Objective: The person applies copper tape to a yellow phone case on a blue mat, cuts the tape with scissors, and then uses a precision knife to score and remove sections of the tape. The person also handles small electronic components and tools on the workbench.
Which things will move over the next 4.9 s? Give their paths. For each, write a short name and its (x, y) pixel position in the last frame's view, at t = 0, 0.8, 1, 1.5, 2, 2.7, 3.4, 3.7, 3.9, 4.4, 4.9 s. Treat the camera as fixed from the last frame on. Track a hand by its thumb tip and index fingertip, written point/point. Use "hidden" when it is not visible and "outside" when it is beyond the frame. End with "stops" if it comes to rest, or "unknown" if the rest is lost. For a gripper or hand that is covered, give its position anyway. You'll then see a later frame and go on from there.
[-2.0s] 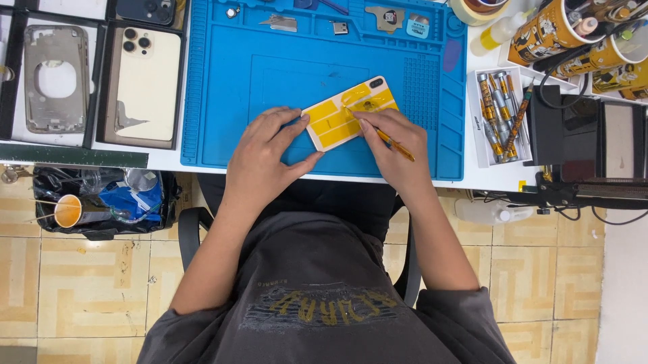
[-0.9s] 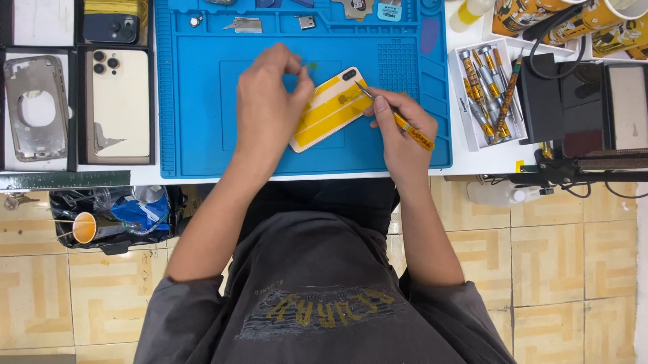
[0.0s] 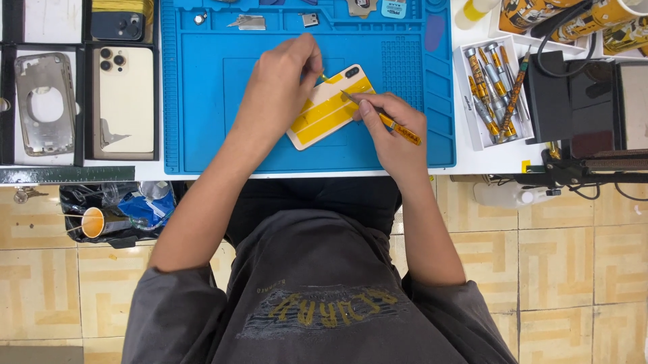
orange precision knife: (387, 120) (362, 130) (354, 131) (371, 152) (363, 128) (388, 151) (373, 122) (397, 146) (393, 127) (401, 139) (378, 115)
yellow tape scraps: (322, 78) (248, 111) (262, 115) stops
left hand: (319, 69)/(316, 70) (254, 116)/(280, 114) (268, 119)/(289, 116) (274, 123)/(292, 118) (271, 122)/(290, 117) (272, 123)/(290, 120) (272, 122)/(291, 119) (276, 122)/(295, 122) (275, 124)/(294, 121) (272, 123)/(293, 120) (270, 123)/(290, 120)
right hand: (359, 106)/(353, 99) (335, 121)/(324, 110) (330, 122)/(320, 111) (347, 139)/(337, 129) (336, 117)/(324, 108) (361, 136)/(350, 126) (345, 115)/(333, 107) (370, 133)/(357, 127) (364, 117)/(353, 107) (370, 127)/(359, 121) (349, 107)/(339, 102)

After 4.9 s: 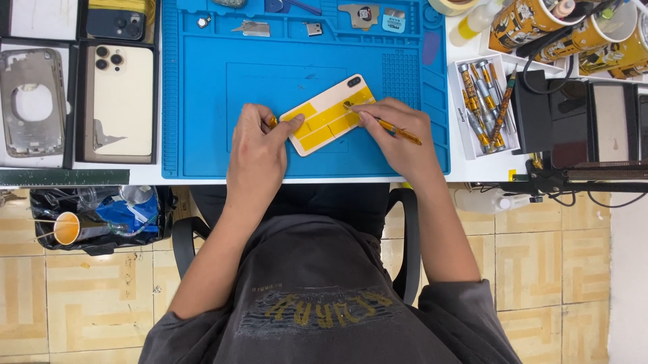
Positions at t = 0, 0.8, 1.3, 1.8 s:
orange precision knife: (388, 125) (398, 133) (436, 137) (445, 141)
left hand: (282, 130)/(303, 127) (284, 130)/(303, 130) (305, 121)/(324, 103) (378, 91)/(376, 87)
right hand: (359, 117)/(350, 111) (374, 124)/(363, 117) (417, 117)/(406, 108) (425, 121)/(415, 112)

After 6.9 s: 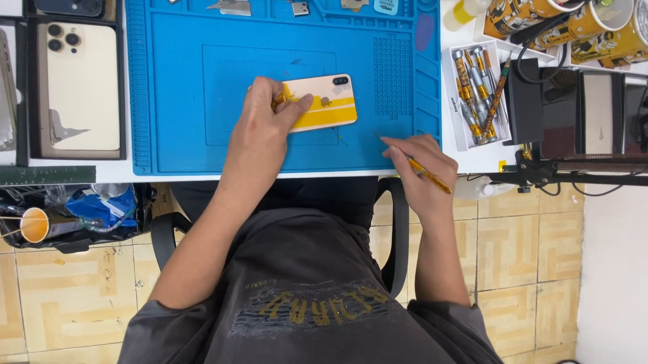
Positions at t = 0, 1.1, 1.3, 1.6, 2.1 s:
gold phone with yellow tape strips: (307, 103) (306, 101) (308, 103) (303, 131) (303, 131)
orange precision knife: (416, 166) (412, 152) (452, 176) (450, 141) (382, 44)
yellow tape scraps: (278, 100) (277, 97) (267, 88) (252, 73) (221, 43)
left hand: (286, 120)/(310, 97) (283, 112)/(308, 84) (282, 113)/(305, 77) (269, 104)/(289, 82) (210, 24)/outside
right hand: (392, 147)/(382, 139) (385, 135)/(376, 129) (426, 150)/(420, 141) (432, 115)/(414, 107) (349, 17)/(322, 15)

